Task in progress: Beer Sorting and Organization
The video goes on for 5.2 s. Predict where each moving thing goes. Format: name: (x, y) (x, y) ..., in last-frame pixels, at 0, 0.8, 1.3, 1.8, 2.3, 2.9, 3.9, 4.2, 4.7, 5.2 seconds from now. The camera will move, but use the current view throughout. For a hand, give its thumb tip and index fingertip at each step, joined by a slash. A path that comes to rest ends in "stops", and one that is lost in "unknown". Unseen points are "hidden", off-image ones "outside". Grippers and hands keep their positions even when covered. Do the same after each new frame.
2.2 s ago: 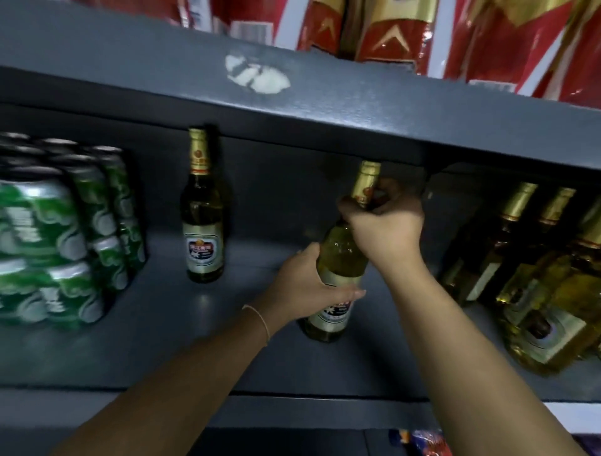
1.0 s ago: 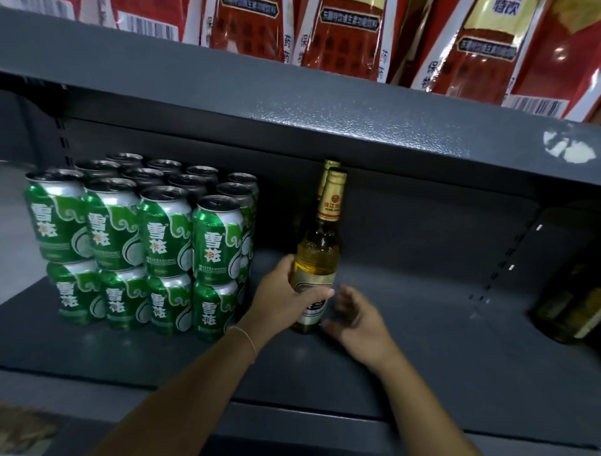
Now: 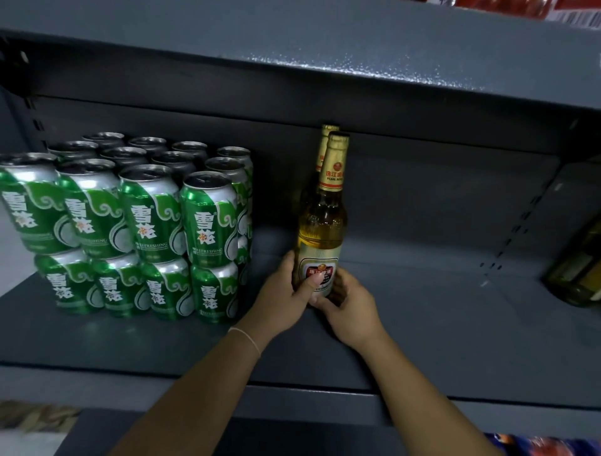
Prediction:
gold-necked glass beer bottle: (320, 226) (309, 216) stops
gold-necked glass beer bottle: outside outside outside outside outside (548, 274) (332, 260) (329, 254) (324, 252) (324, 250)
left hand: (321, 274)/(312, 255) (313, 256)/(303, 247) outside outside outside (566, 296)/(551, 272) (344, 289)/(333, 258) (330, 298)/(314, 258) (325, 321)/(311, 284) (324, 319)/(313, 283)
right hand: (311, 299)/(318, 268) (344, 274)/(357, 256) outside outside outside (514, 326)/(525, 291) (315, 325)/(333, 269) (314, 344)/(325, 301) stops

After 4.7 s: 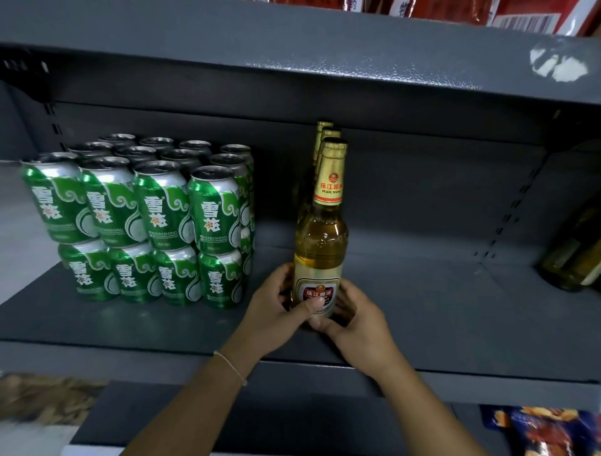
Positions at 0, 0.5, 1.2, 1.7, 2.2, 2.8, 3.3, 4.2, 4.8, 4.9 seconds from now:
gold-necked glass beer bottle: (320, 240) (321, 238) (319, 239) (301, 250) stops
gold-necked glass beer bottle: outside outside outside outside outside outside outside (444, 228) (383, 209) (380, 208)
left hand: (321, 302)/(308, 268) (321, 300)/(311, 267) (318, 288)/(299, 270) (494, 259)/(500, 244) outside outside outside (439, 277)/(429, 245) (387, 257)/(370, 232) (387, 254)/(366, 232)
right hand: (312, 323)/(323, 279) (314, 325)/(325, 284) (319, 319)/(337, 270) (514, 286)/(520, 262) outside outside outside (435, 246)/(446, 209) (387, 224)/(394, 188) (386, 224)/(390, 196)

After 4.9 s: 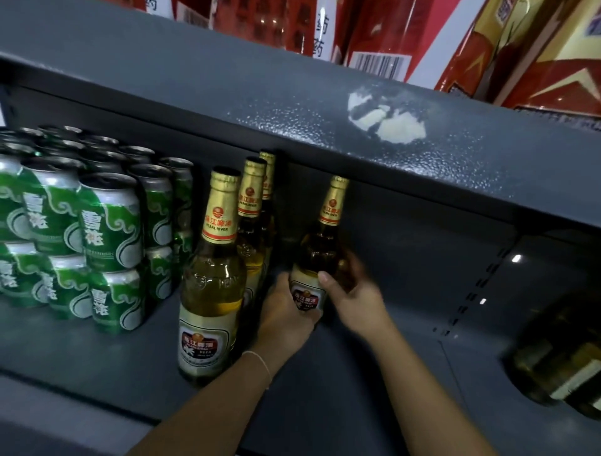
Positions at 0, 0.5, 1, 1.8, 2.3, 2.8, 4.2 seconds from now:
gold-necked glass beer bottle: (318, 256) (311, 248) (309, 248) (310, 242) stops
gold-necked glass beer bottle: (554, 350) (554, 350) (554, 350) (554, 350) (554, 350) (575, 335) (405, 325)
left hand: (321, 309)/(303, 279) (311, 300)/(293, 280) (299, 304)/(282, 275) (306, 320)/(288, 306) (478, 343)/(479, 309) (562, 370)/(567, 335) (420, 399)/(391, 344)
right hand: (322, 276)/(336, 246) (312, 283)/(312, 274) (304, 294)/(311, 276) (324, 294)/(340, 280) (525, 335)/(526, 324) outside (404, 288)/(412, 287)

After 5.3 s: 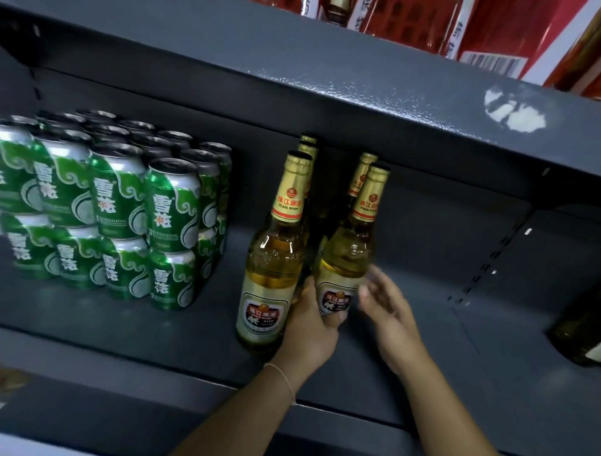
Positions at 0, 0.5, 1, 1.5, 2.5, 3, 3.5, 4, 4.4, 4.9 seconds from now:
gold-necked glass beer bottle: outside outside outside outside outside outside outside outside outside (510, 321)
left hand: (343, 311)/(317, 271) (335, 297)/(311, 272) (321, 292)/(311, 271) (322, 292)/(308, 269) (558, 377)/(559, 367) outside outside outside outside (529, 404)/(492, 342)
right hand: (357, 293)/(363, 267) (345, 307)/(341, 293) (344, 304)/(341, 288) (341, 309)/(341, 287) outside outside outside outside outside (579, 283)/(551, 281)

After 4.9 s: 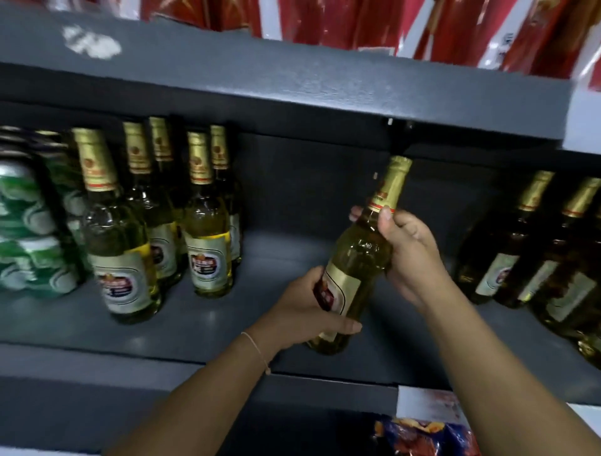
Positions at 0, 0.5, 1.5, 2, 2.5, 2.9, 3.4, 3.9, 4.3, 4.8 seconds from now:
gold-necked glass beer bottle: (357, 261) (234, 248) (197, 245) (199, 240) (197, 240) (199, 240) (188, 253) stops
left hand: (358, 329)/(345, 283) (257, 311)/(237, 266) (166, 321)/(182, 288) (164, 320)/(168, 286) (161, 322)/(164, 284) (162, 324)/(167, 290) (164, 332)/(168, 313) (312, 301)/(323, 279) (444, 281)/(446, 252) (454, 272)/(452, 241)
right hand: (377, 212)/(363, 215) (222, 254)/(233, 218) (194, 321)/(207, 281) (197, 319)/(209, 278) (194, 318)/(200, 277) (192, 316)/(201, 277) (216, 307)/(223, 283) (360, 306)/(362, 288) (490, 274)/(503, 251) (494, 251)/(520, 239)

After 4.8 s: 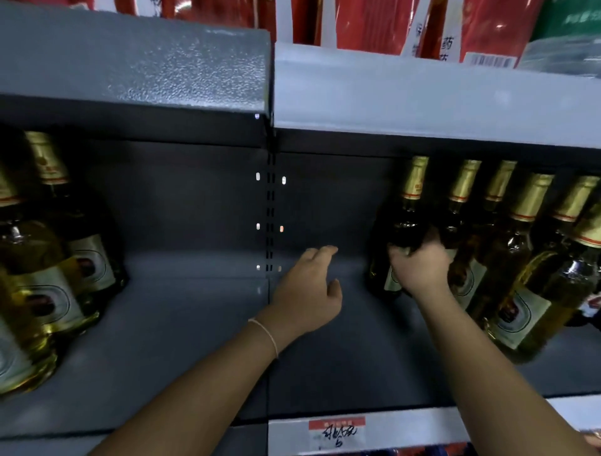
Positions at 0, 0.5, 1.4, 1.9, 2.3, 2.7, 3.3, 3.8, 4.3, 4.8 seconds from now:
gold-necked glass beer bottle: (399, 235) (390, 237) (219, 246) (165, 252) (146, 235) (141, 230) (140, 222) (135, 225) stops
left hand: (338, 276)/(337, 241) (335, 284)/(332, 252) (222, 325)/(207, 283) (165, 322)/(156, 276) (156, 304)/(147, 278) (143, 310)/(139, 276) (143, 307)/(135, 270) (140, 310)/(134, 269) (168, 299)/(174, 265) (333, 265)/(339, 242)
right hand: (391, 245)/(418, 230) (362, 238)/(405, 232) (163, 262)/(215, 234) (128, 285)/(149, 251) (110, 263)/(117, 244) (103, 244)/(135, 218) (137, 266)/(143, 242) (133, 264)/(132, 248) (218, 254)/(230, 240) (380, 252)/(382, 240)

